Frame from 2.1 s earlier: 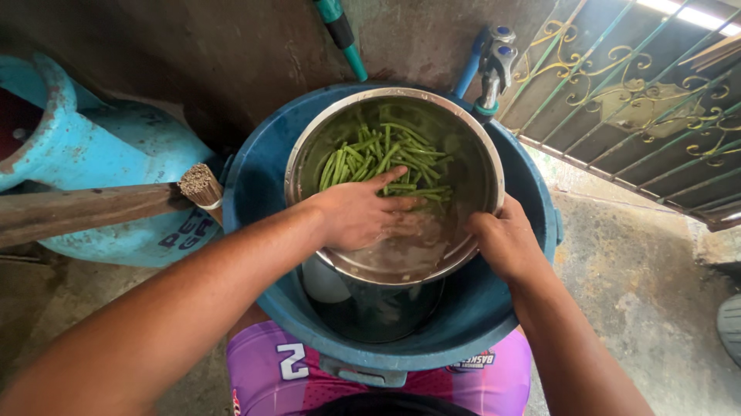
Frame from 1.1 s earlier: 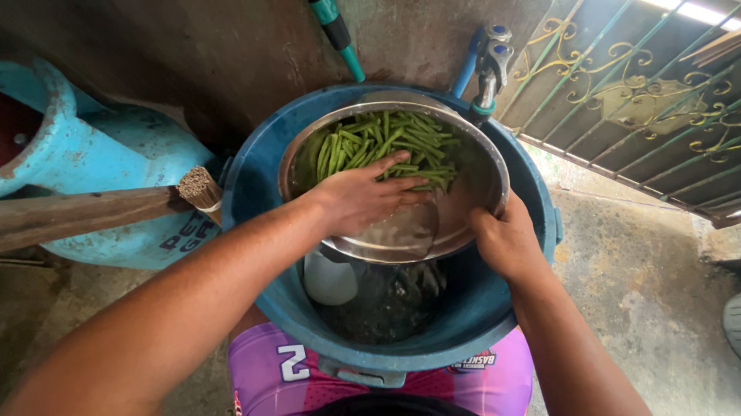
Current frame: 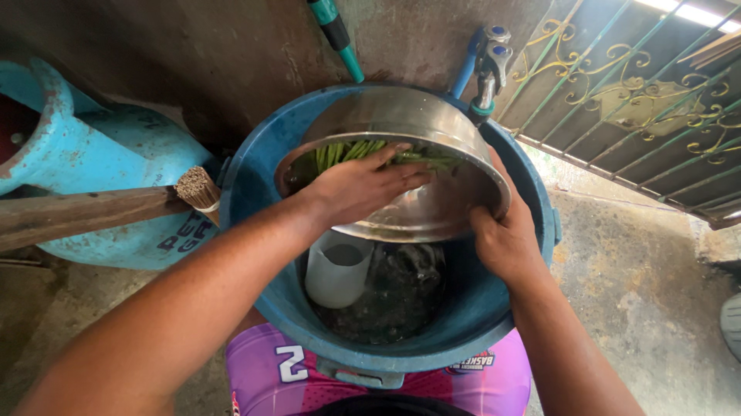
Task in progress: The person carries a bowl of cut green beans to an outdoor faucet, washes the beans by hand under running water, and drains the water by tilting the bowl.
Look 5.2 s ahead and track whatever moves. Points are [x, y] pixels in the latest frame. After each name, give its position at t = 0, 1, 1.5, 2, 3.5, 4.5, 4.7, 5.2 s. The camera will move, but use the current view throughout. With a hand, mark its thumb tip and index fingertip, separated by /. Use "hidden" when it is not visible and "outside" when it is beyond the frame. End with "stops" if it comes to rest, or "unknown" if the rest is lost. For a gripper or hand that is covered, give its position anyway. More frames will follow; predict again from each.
stainless steel bowl: [394, 165] [386, 170] [392, 218] [430, 187] [443, 188] [443, 191] [439, 186] [432, 173]
cut green beans: [376, 155] [362, 166] [391, 234] [411, 211] [435, 189] [448, 212] [435, 201] [422, 186]
left hand: [384, 199]/[430, 179] [388, 210]/[422, 193] [401, 286]/[424, 270] [357, 192]/[363, 178] [366, 169]/[370, 170] [365, 173]/[367, 175] [363, 169]/[365, 171] [355, 161]/[357, 162]
right hand: [478, 214]/[481, 149] [479, 212]/[483, 145] [467, 224]/[454, 206] [503, 187]/[515, 193] [449, 199]/[450, 173] [452, 172]/[450, 160] [463, 154]/[451, 142] [466, 140]/[461, 125]

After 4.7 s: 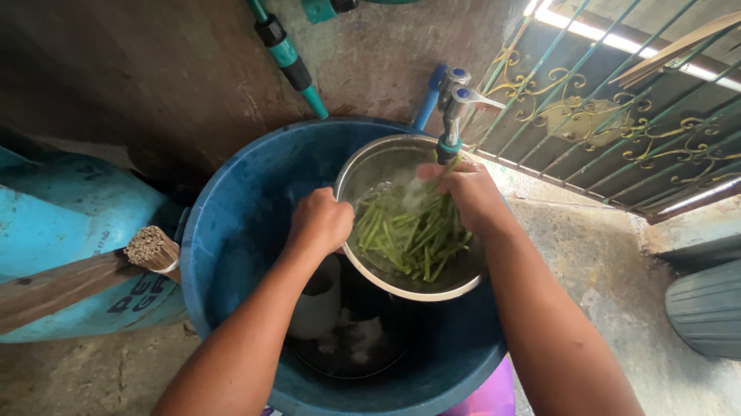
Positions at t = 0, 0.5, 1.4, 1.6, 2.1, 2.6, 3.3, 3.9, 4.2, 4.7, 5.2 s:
stainless steel bowl: [417, 217] [409, 204] [399, 207] [403, 204] [403, 199] [411, 201] [409, 199] [408, 203] [409, 201] [405, 192] [411, 232]
cut green beans: [413, 231] [399, 218] [398, 220] [403, 221] [398, 222] [399, 211] [401, 224] [402, 227] [397, 233] [390, 211] [393, 246]
left hand: [338, 207]/[339, 206] [329, 198]/[330, 197] [426, 247]/[403, 187] [437, 257]/[446, 208] [422, 178]/[399, 144] [441, 249]/[449, 191] [421, 224]/[411, 164] [409, 199]/[412, 177] [375, 210]/[414, 174] [335, 218]/[342, 182] [346, 227]/[356, 220]
right hand: [437, 184]/[424, 172] [440, 171]/[434, 156] [457, 233]/[440, 213] [460, 237]/[441, 215] [461, 230]/[443, 210] [468, 228]/[448, 206] [467, 229]/[453, 206] [467, 227]/[452, 205] [469, 232]/[450, 205] [463, 223]/[450, 208] [390, 273]/[376, 221]

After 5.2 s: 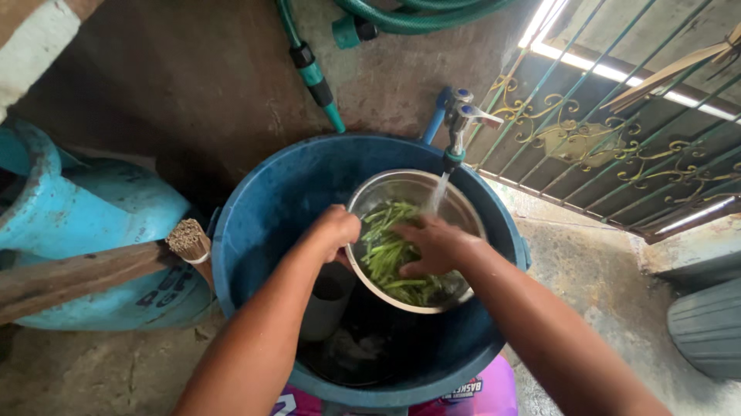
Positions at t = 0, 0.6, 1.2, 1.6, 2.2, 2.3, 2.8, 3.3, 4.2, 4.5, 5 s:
stainless steel bowl: [416, 240] [415, 213] [406, 207] [395, 224] [387, 244] [386, 244] [389, 242] [390, 244] [385, 249] stops
cut green beans: [399, 252] [404, 225] [399, 218] [382, 235] [389, 253] [386, 255] [391, 246] [390, 249] [396, 260] [382, 249] [393, 247]
chrome faucet lever handle: [478, 116] [478, 116] [442, 114] [466, 119] stops
left hand: [356, 234]/[365, 229] [347, 216]/[350, 204] [343, 212]/[353, 205] [325, 215]/[331, 208] [405, 272]/[414, 237] [418, 245]/[384, 239] [394, 307]/[423, 229] [409, 234]/[401, 203] [397, 285]/[408, 219] [416, 260]/[398, 232] [377, 303]/[401, 213]
right hand: [396, 276]/[384, 229] [439, 184]/[451, 172] [421, 126]/[452, 142] [446, 261]/[434, 258] [443, 279]/[428, 256] stops

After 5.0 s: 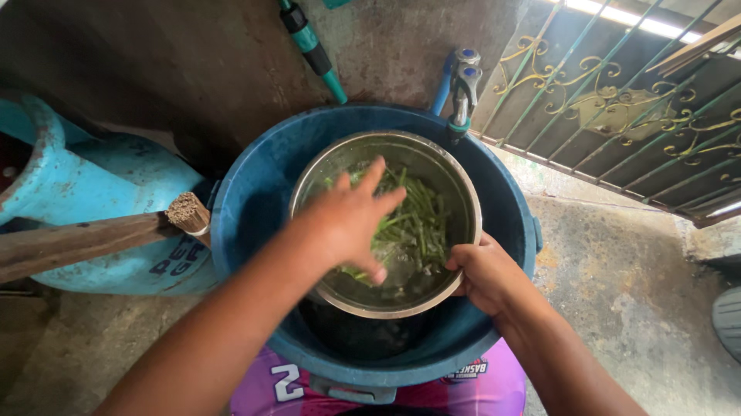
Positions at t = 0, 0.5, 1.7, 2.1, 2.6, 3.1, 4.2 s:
stainless steel bowl: [386, 224] [386, 224] [399, 216] [385, 223] [385, 232] [390, 232] [393, 234]
cut green beans: [390, 224] [391, 236] [393, 228] [377, 235] [370, 223] [364, 232] [364, 243]
left hand: [371, 281]/[402, 189] [416, 217]/[397, 200] [318, 185]/[303, 144] [326, 268]/[350, 259] [325, 272]/[339, 266] [327, 271]/[345, 254] [327, 272]/[348, 249]
right hand: [452, 260]/[438, 235] [447, 258]/[434, 236] [461, 256]/[447, 236] [450, 242]/[440, 217] [371, 272]/[354, 221] [394, 265]/[347, 211] [405, 295]/[370, 245]

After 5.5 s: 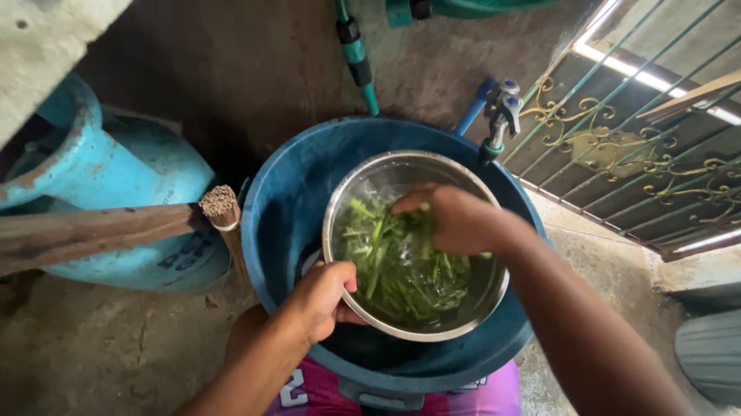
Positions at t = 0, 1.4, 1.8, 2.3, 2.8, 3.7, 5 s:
cut green beans: [403, 257] [396, 253] [396, 247] [399, 245] [388, 265] [386, 238] [394, 263]
right hand: [419, 236]/[384, 207] [380, 245]/[378, 204] [428, 284]/[394, 194] [404, 257]/[423, 227] [395, 270]/[375, 213] [392, 305]/[373, 241] [411, 257]/[401, 233]

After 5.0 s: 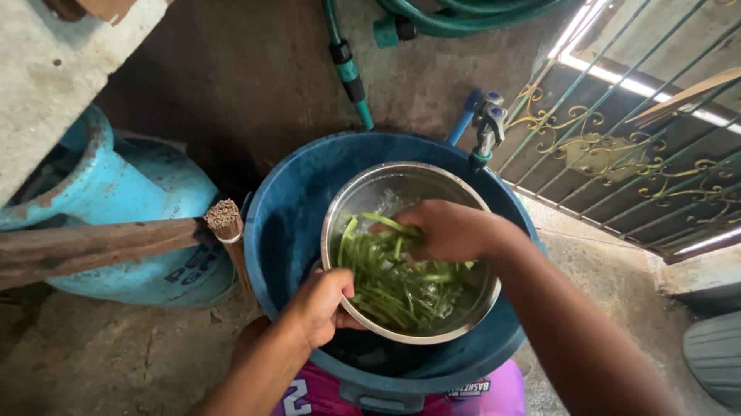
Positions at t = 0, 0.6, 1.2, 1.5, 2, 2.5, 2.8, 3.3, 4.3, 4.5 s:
cut green beans: [397, 269] [403, 257] [409, 248] [410, 242] [414, 253] [406, 265] [417, 248] [410, 265] [432, 259] [428, 263]
left hand: [354, 285]/[372, 278] [349, 282]/[364, 274] [371, 251]/[353, 180] [399, 281]/[436, 245] [399, 290]/[432, 226] [433, 258]/[427, 233] [398, 297]/[415, 212] [450, 254]/[424, 227] [520, 125]/[486, 135] [498, 123]/[474, 132]
right hand: [413, 262]/[403, 240] [439, 245]/[433, 195] [470, 279]/[457, 268] [472, 279]/[453, 267] [468, 282]/[448, 263] [471, 285]/[452, 268] [470, 280]/[452, 265] [469, 280]/[452, 262] [473, 286]/[451, 269] [475, 287]/[455, 271]

